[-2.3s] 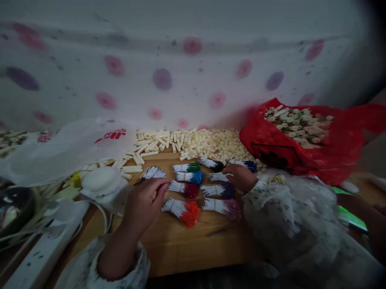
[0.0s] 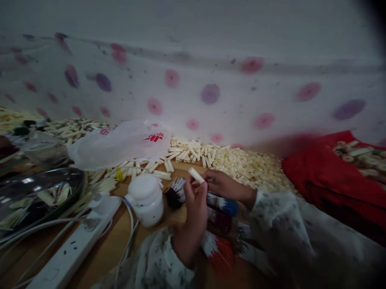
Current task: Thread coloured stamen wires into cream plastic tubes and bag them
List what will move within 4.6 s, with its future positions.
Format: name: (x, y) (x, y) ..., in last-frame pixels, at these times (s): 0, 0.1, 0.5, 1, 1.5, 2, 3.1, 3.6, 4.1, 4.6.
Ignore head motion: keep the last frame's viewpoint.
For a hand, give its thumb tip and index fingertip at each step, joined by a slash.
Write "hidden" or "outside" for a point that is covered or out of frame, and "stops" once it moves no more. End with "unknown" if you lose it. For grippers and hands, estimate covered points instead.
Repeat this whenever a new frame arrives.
cream slotted plastic tube: (197, 176) (200, 184) (213, 191) (244, 204) (246, 211) stops
left hand: (204, 182)/(196, 176) (211, 183)/(210, 181) (229, 195)/(226, 191) (239, 209)/(239, 204) (238, 213)/(241, 207) (241, 216)/(242, 211) (237, 213)/(241, 206) (238, 215)/(241, 207) stops
right hand: (202, 183)/(200, 183) (210, 203)/(202, 195) (227, 190)/(216, 180) (256, 206)/(253, 196) (256, 216)/(251, 208) (258, 217)/(252, 210) (261, 219)/(254, 210) (261, 209)/(259, 223) (261, 215)/(253, 213) (260, 211)/(258, 222)

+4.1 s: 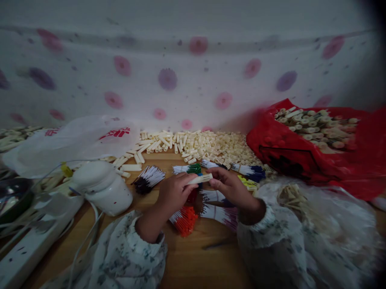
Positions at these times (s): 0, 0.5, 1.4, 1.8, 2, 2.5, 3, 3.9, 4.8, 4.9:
cream slotted plastic tube: (201, 179) (201, 181) (202, 180) (203, 182) (202, 183) (203, 184) (207, 190) (208, 191) (202, 188) (200, 194)
left hand: (196, 184)/(198, 178) (197, 185)/(199, 178) (198, 185)/(200, 179) (199, 186)/(201, 182) (200, 187)/(202, 182) (202, 187)/(203, 187) (206, 194)/(204, 196) (207, 195)/(201, 198) (194, 199)/(200, 189) (192, 206)/(199, 192)
right hand: (209, 178)/(207, 179) (210, 175)/(212, 186) (209, 182)/(207, 180) (209, 181)/(208, 180) (212, 174)/(216, 188) (211, 179)/(213, 186) (216, 175)/(218, 190) (216, 174)/(219, 192) (171, 163)/(171, 167) (157, 177)/(156, 181)

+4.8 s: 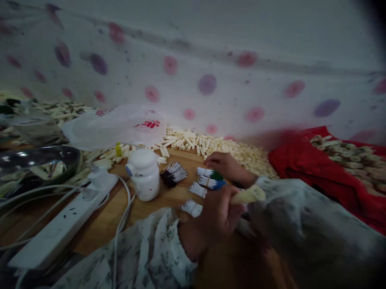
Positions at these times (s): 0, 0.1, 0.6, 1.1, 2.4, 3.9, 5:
cream slotted plastic tube: (247, 196) (247, 201) (232, 184) (209, 170) (231, 198) (241, 189) (251, 218)
black-tipped white wire: hidden hidden hidden (221, 172) (309, 220) (248, 190) hidden
left hand: (243, 204)/(239, 196) (244, 211)/(241, 198) (232, 196)/(228, 184) (223, 176)/(219, 174) (239, 193)/(231, 200) (240, 193)/(233, 183) (257, 220)/(243, 213)
right hand: (206, 163)/(204, 168) (187, 174)/(185, 177) (176, 169)/(175, 172) (223, 179)/(221, 179) (338, 242)/(340, 237) (256, 193)/(254, 193) (236, 169)/(232, 170)

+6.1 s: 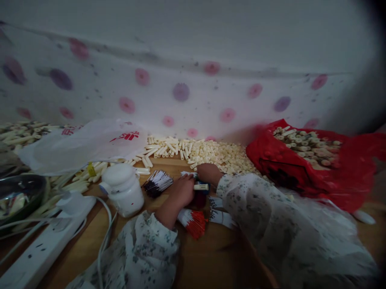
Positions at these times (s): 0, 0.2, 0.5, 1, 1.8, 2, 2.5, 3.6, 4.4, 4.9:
cream slotted plastic tube: (201, 187) (200, 186) (203, 187) (197, 181) (202, 193) (204, 194) (213, 189) (210, 183) (186, 184) (194, 188)
green-tipped white wire: hidden (204, 171) (217, 186) (213, 179) (226, 192) (224, 191) (222, 190) hidden hidden hidden
left hand: (192, 187)/(197, 180) (192, 187)/(197, 179) (205, 188)/(207, 190) (210, 186)/(209, 189) (210, 187)/(211, 189) (212, 187)/(211, 189) (212, 189)/(211, 185) (209, 184)/(206, 183) (194, 183)/(199, 184) (191, 190)/(196, 192)
right hand: (197, 176)/(199, 172) (211, 172)/(212, 174) (214, 186)/(211, 187) (216, 182)/(212, 179) (236, 205)/(234, 201) (232, 201)/(227, 198) (228, 190)/(226, 192) (222, 185)/(217, 186) (203, 184)/(203, 184) (207, 183)/(205, 182)

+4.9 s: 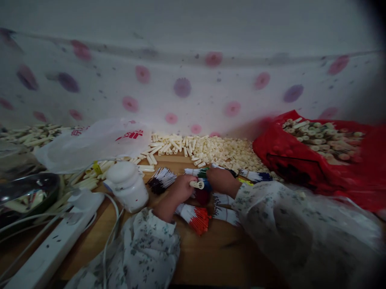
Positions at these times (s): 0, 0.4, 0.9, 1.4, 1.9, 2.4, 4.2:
cream slotted plastic tube: (197, 185) (200, 181) (197, 179) (199, 186) (205, 191) (208, 187) (187, 173)
blue-tipped white wire: hidden (207, 192) (214, 181) (245, 190) (226, 191) (220, 187) hidden
left hand: (195, 187)/(200, 188) (204, 184)/(208, 187) (213, 184)/(211, 192) (209, 179)/(208, 184) (212, 184)/(211, 189) (210, 184)/(209, 182) (200, 180)/(196, 183)
right hand: (210, 179)/(209, 179) (219, 182)/(218, 185) (219, 184)/(215, 179) (262, 204)/(259, 198) (233, 201)/(229, 197) (226, 190)/(221, 186) (202, 189)/(202, 190)

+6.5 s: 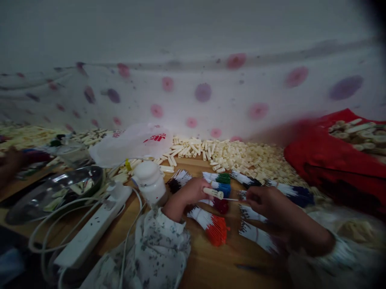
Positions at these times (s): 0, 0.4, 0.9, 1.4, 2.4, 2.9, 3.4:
cream slotted plastic tube: (213, 193) (221, 190) (217, 187) (221, 196) (233, 196) (233, 193) (229, 189)
red-tipped white wire: (234, 200) (234, 195) (238, 194) (263, 210) (242, 198) hidden hidden
left hand: (216, 199)/(213, 197) (229, 197)/(227, 200) (234, 197)/(233, 203) (233, 193)/(233, 198) (236, 202)/(234, 196) (236, 196)/(225, 198) (231, 192)/(222, 192)
right hand: (247, 199)/(249, 207) (236, 196)/(231, 191) (242, 194)/(238, 193) (290, 226)/(291, 221) (249, 203)/(244, 201) (247, 195)/(243, 197) (245, 195)/(240, 192)

